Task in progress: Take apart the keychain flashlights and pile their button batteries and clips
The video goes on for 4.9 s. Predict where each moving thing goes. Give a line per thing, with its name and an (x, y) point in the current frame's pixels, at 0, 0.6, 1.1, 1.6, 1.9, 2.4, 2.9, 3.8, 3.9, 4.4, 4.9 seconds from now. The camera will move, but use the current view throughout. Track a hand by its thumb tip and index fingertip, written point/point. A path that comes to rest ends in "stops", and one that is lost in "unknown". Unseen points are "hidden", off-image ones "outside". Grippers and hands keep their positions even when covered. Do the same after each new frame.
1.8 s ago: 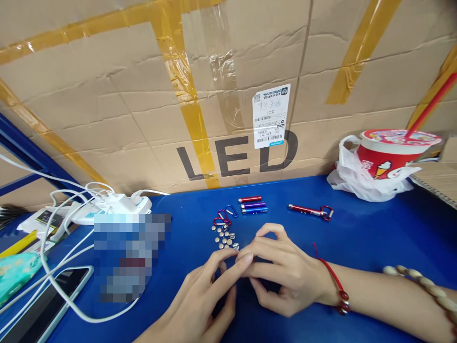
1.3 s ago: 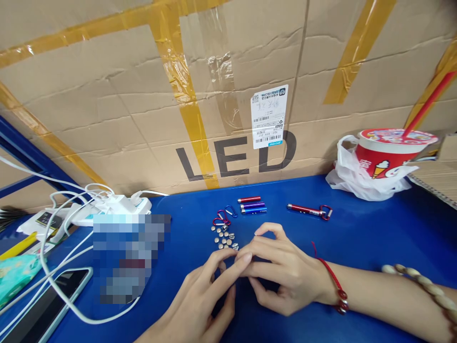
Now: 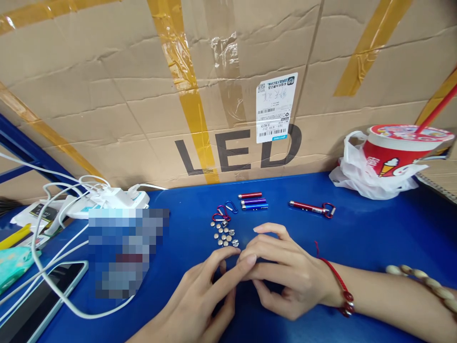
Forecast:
left hand: (225, 284)/(249, 256) (220, 284)/(247, 259) (207, 304)/(206, 294) (209, 300)/(210, 298) (210, 296)/(218, 292) (211, 290)/(225, 285) (211, 289)/(225, 284) (214, 292)/(245, 269) (215, 295)/(246, 272) (217, 299)/(250, 274) (218, 301)/(250, 269)
right hand: (257, 272)/(243, 280) (259, 273)/(242, 282) (255, 275)/(241, 283) (253, 274)/(241, 282) (253, 276)/(243, 286) (255, 274)/(244, 285) (255, 274)/(245, 284) (273, 303)/(280, 336) (276, 316)/outside (273, 318)/outside (273, 320)/outside

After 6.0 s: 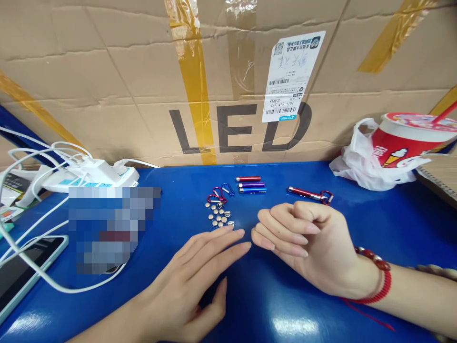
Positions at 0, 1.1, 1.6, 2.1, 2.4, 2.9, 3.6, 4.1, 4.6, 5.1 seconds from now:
red keychain flashlight: (304, 193) (304, 193) (292, 192) (295, 190) (297, 188) (281, 227) (240, 261) (238, 262) (216, 229) (209, 245)
red carabiner clip: (326, 196) (326, 196) hidden hidden hidden hidden (265, 261) (263, 259) (251, 224) (238, 236)
left hand: (215, 276)/(248, 248) (202, 244)/(212, 203) (193, 237)/(207, 197) (197, 240)/(210, 201) (202, 242)/(210, 203) (220, 268)/(224, 214) (235, 266)/(228, 246) (234, 259)/(220, 264) (207, 223)/(192, 241) (227, 241)/(220, 234)
right hand: (291, 224)/(313, 234) (249, 290)/(258, 312) (294, 203)/(298, 205) unknown

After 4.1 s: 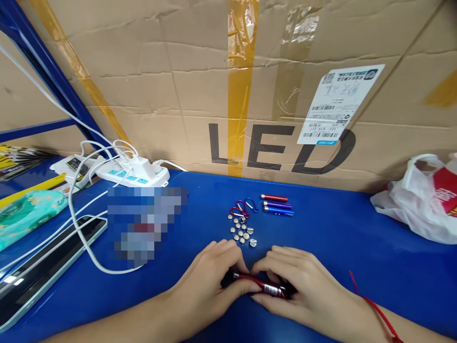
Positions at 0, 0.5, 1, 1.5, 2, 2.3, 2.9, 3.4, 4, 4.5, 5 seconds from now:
red keychain flashlight: (258, 284) (244, 254) (233, 281) (222, 277) (227, 275) (231, 277) (230, 266) (227, 273) (223, 265) (230, 270) (233, 268)
red carabiner clip: (288, 290) (288, 260) (274, 287) (254, 282) (251, 276) (257, 265) (263, 262) (260, 279) (252, 264) (256, 275) (258, 274)
left hand: (259, 280)/(243, 282) (237, 237)/(219, 251) (255, 260)/(246, 250) (252, 262)/(245, 259) (254, 269)/(247, 274) (253, 267)/(258, 270) (250, 261)/(248, 272) (255, 266)/(248, 283) (251, 258)/(251, 267) (254, 268)/(251, 280) (254, 265)/(248, 284)
right hand: (255, 295)/(255, 282) (265, 248)/(253, 237) (262, 263)/(245, 241) (261, 263)/(246, 255) (258, 263)/(251, 266) (260, 260)/(258, 260) (261, 263)/(270, 265) (258, 283)/(255, 282) (259, 271)/(247, 255) (258, 286)/(260, 295) (259, 284)/(261, 296)

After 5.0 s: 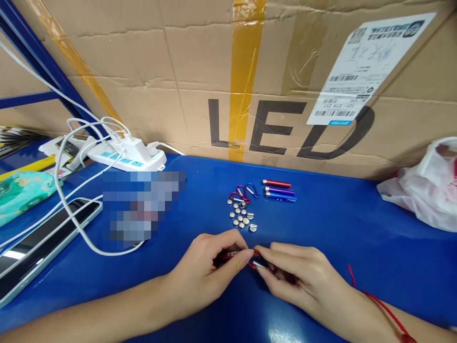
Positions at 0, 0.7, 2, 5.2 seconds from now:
red keychain flashlight: (231, 254) (239, 250) (251, 275) hidden
red carabiner clip: (259, 260) (266, 235) (269, 205) hidden
left hand: (254, 250)/(246, 268) (255, 250)/(254, 251) (261, 286)/(263, 288) unknown
right hand: (258, 268)/(259, 280) (268, 238)/(257, 245) (269, 215)/(261, 200) unknown

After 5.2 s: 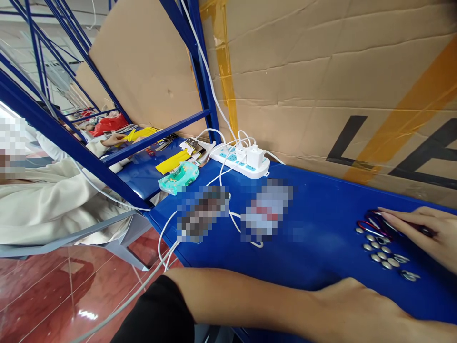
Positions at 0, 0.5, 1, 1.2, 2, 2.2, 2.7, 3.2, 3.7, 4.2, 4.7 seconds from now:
red keychain flashlight: hidden (433, 311) (390, 268) (387, 265) (401, 270) (397, 270) (374, 245) (362, 248) (362, 239) (371, 240) (377, 243)
small silver flashlight end cap: hidden hidden (416, 263) (419, 264) (442, 269) outside (431, 266) (425, 268) (425, 265) hidden hidden

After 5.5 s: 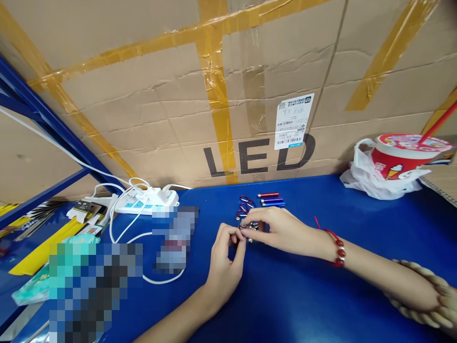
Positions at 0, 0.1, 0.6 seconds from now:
red keychain flashlight: (241, 230) (246, 219) (271, 207)
right hand: (244, 229)/(244, 232) (252, 215)/(251, 214) (273, 209)/(271, 206)

